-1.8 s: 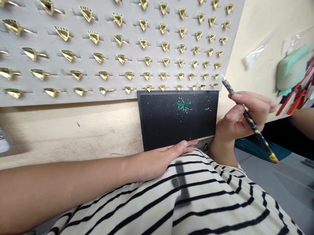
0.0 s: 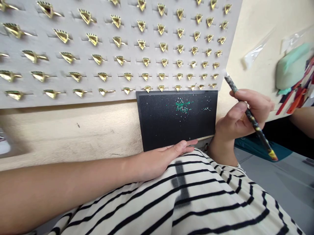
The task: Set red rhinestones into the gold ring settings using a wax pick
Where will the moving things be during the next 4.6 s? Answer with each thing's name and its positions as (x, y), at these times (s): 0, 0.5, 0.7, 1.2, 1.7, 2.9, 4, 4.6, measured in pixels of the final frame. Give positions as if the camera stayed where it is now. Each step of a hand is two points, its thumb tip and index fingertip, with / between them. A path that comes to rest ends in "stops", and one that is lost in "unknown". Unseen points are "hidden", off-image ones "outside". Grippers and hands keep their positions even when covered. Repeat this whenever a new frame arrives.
patterned wax pick pencil with white tip: (248, 114) (257, 121) (251, 121) (273, 99) (253, 95) (233, 81) (229, 81) (272, 86)
right hand: (242, 103)/(236, 96) (266, 120)/(245, 114) (256, 120)/(238, 113) (288, 95)/(259, 93) (258, 91)/(236, 95) (226, 83)/(213, 77) (217, 86)/(212, 70) (289, 94)/(259, 66)

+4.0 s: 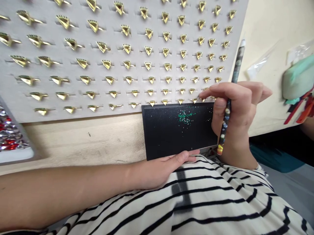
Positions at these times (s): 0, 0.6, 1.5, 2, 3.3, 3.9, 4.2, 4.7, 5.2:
patterned wax pick pencil with white tip: (231, 97) (271, 108) (237, 124) (237, 123) (272, 104) (268, 104) (271, 106) (262, 110) (259, 110)
right hand: (219, 100)/(214, 86) (288, 117)/(259, 87) (261, 121)/(235, 123) (263, 122)/(234, 122) (275, 95)/(259, 87) (268, 94)/(253, 87) (270, 96)/(255, 89) (257, 102)/(247, 94) (250, 102)/(243, 95)

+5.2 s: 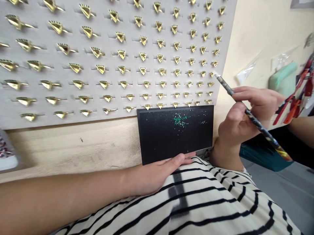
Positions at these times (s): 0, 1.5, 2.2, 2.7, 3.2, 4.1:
patterned wax pick pencil with white tip: (248, 113) (259, 109) (258, 109) (258, 110) (258, 109) (226, 129)
right hand: (240, 105)/(234, 99) (258, 99)/(243, 94) (257, 99)/(243, 93) (258, 99)/(245, 94) (260, 99)/(245, 96) (243, 130)/(222, 125)

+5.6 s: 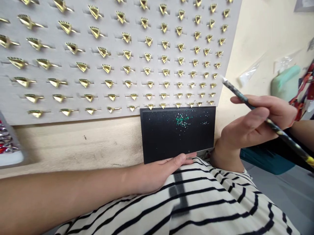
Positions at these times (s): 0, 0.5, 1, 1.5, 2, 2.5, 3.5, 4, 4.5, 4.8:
patterned wax pick pencil with white tip: (262, 116) (257, 120) (252, 124) (264, 111) (266, 112) (262, 115) (259, 116) (257, 116) stops

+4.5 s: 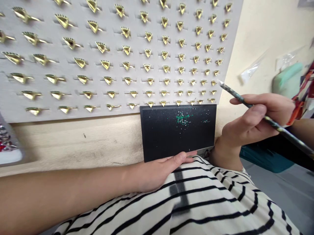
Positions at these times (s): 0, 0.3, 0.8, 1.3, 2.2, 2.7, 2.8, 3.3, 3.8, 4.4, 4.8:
patterned wax pick pencil with white tip: (259, 114) (257, 113) (259, 115) (267, 118) (231, 130) (265, 116) (268, 114) (264, 110) (265, 110) (265, 115) (233, 131)
right hand: (265, 105)/(246, 101) (264, 105)/(244, 101) (265, 106)/(245, 103) (283, 110)/(254, 110) (246, 131)/(229, 127) (286, 112)/(258, 107) (285, 108)/(259, 102) (275, 102)/(248, 100) (278, 103)/(250, 100) (278, 106)/(254, 104) (253, 137)/(228, 128)

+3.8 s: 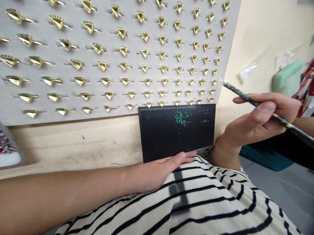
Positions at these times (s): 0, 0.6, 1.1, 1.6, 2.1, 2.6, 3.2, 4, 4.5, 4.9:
patterned wax pick pencil with white tip: (264, 110) (264, 115) (232, 131) (242, 125) (253, 118) (264, 111) (263, 110) (262, 110) (267, 109) (264, 108)
right hand: (277, 102)/(249, 99) (277, 105)/(253, 103) (252, 137)/(227, 128) unknown

